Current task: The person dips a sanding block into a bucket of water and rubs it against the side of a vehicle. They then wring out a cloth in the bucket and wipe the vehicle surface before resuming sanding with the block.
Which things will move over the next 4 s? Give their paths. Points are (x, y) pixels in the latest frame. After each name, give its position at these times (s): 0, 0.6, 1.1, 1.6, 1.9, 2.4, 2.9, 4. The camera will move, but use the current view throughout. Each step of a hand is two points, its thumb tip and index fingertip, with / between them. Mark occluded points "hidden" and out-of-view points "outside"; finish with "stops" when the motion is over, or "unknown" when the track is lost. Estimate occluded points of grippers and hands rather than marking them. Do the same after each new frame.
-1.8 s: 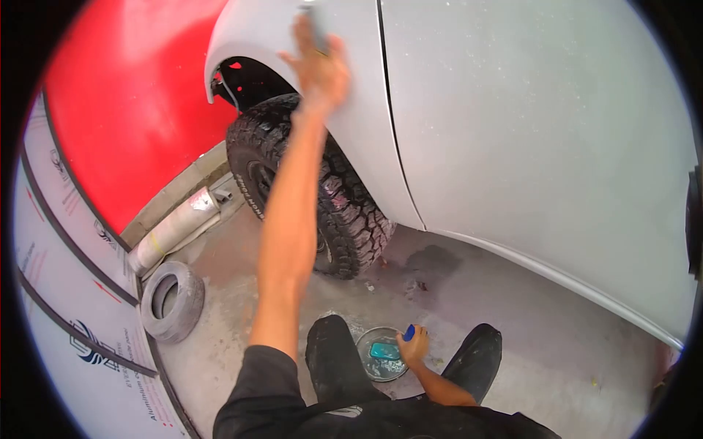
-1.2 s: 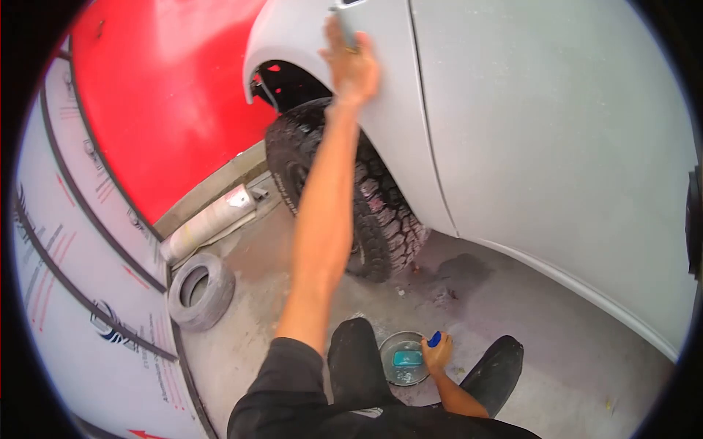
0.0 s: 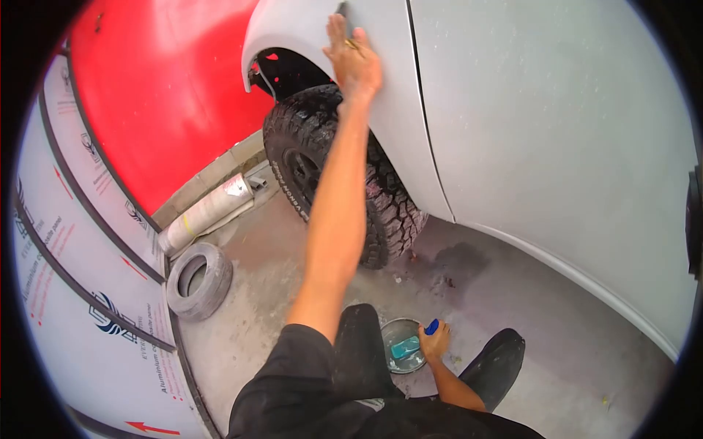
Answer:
gray and yellow sanding block: (347, 26) (334, 36) (396, 82) (334, 38) (331, 40) (403, 78) (327, 33) (398, 56)
left hand: (361, 28)/(337, 11) (352, 46)/(341, 31) (402, 94)/(386, 62) (347, 47)/(336, 28) (344, 46)/(336, 29) (398, 86)/(389, 56) (343, 36)/(329, 22) (413, 65)/(374, 28)

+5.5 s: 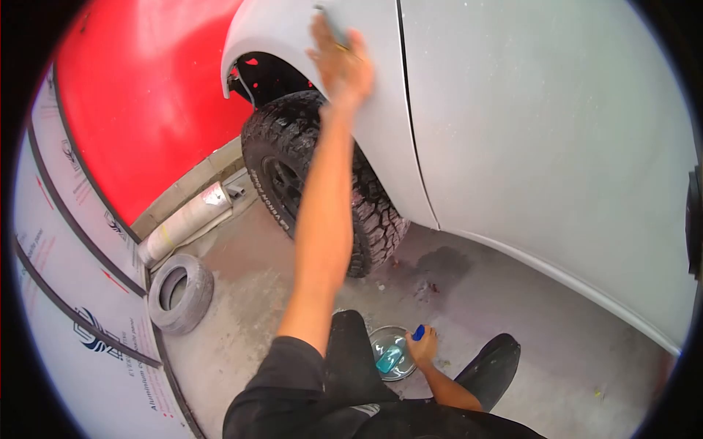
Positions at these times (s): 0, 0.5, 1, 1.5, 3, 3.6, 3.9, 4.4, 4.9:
gray and yellow sanding block: (333, 29) (377, 115) (308, 63) (361, 126) (398, 191) (376, 156) (379, 159) (408, 198) (371, 150)
left hand: (359, 28)/(322, 14) (402, 136)/(367, 99) (331, 68)/(303, 56) (385, 136)/(348, 105) (421, 196)/(385, 172) (403, 168)/(368, 146) (403, 165)/(363, 143) (432, 208)/(396, 185) (402, 162)/(360, 144)

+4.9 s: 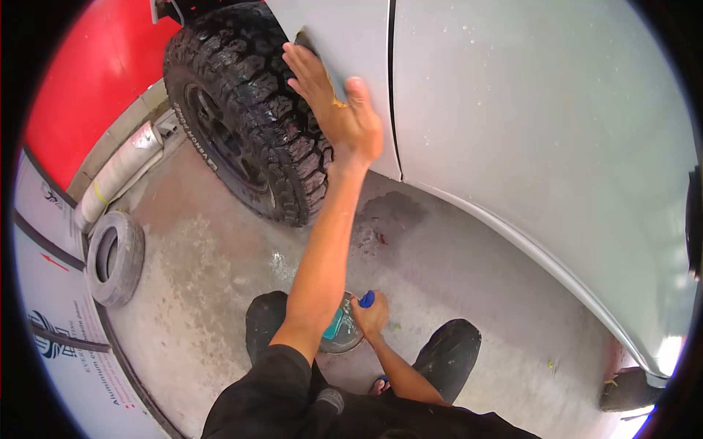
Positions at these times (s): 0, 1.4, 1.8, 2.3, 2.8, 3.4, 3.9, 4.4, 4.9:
gray and yellow sanding block: (317, 66) (363, 140) (369, 146) (324, 93) (381, 182) (281, 0) (301, 31) (307, 15) outside
left hand: (368, 88)/(301, 56) (395, 155)/(342, 119) (397, 168)/(348, 131) (375, 125)/(316, 93) (401, 180)/(351, 152) (324, 5)/outside (340, 47)/(283, 5) (341, 32)/outside outside

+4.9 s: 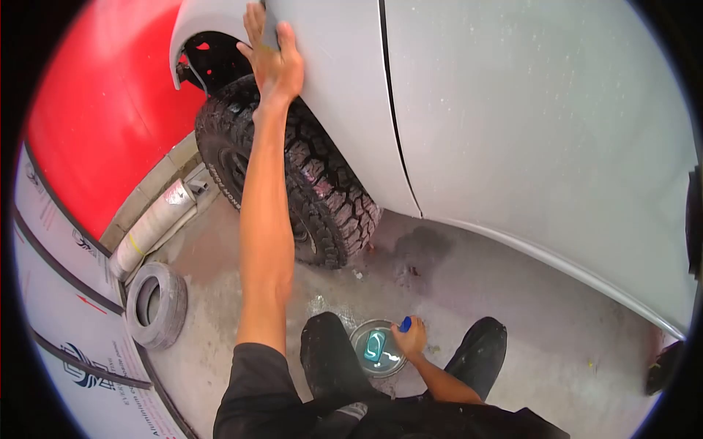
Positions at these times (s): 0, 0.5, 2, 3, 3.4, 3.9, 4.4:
gray and yellow sanding block: (269, 26) (327, 56) (347, 34) outside (393, 6) (388, 22) outside
left hand: (295, 26)/(262, 6) (361, 73)/(312, 32) (375, 58)/(328, 8) outside (422, 35)/outside (404, 35)/outside outside

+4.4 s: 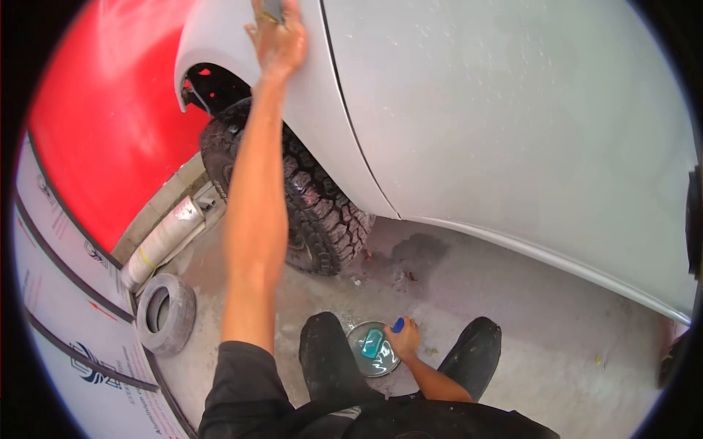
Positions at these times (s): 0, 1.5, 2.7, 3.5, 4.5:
gray and yellow sanding block: (271, 10) (303, 56) (252, 50) (237, 65) (291, 124)
left hand: (297, 13)/outside (305, 65)/(293, 32) (268, 57)/(260, 47) (249, 74)/(251, 79) (286, 103)/(277, 105)

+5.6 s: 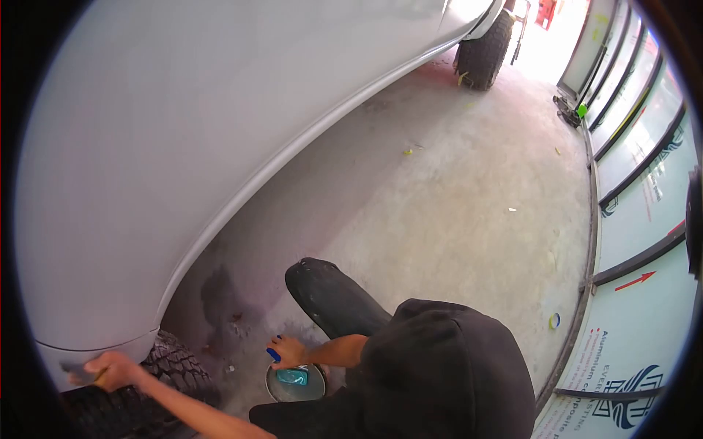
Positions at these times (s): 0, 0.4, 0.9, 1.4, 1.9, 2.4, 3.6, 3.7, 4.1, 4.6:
gray and yellow sanding block: (86, 374) (93, 365) hidden hidden (238, 356) (250, 371) (142, 392) (77, 393) hidden (69, 341)
blue cloth: (274, 354) (273, 353) (273, 354) (271, 341) (238, 366) (268, 380) (274, 385) (270, 382) (272, 381) (270, 371)
left hand: (75, 358)/(70, 365) (96, 362)/(80, 364) unknown
right hand: (274, 366)/(269, 348) (270, 364)/(268, 346) (270, 366)/(267, 349) (266, 346)/(268, 333) (236, 370)/(231, 360) (243, 370)/(248, 371) (139, 400)/(131, 388) unknown

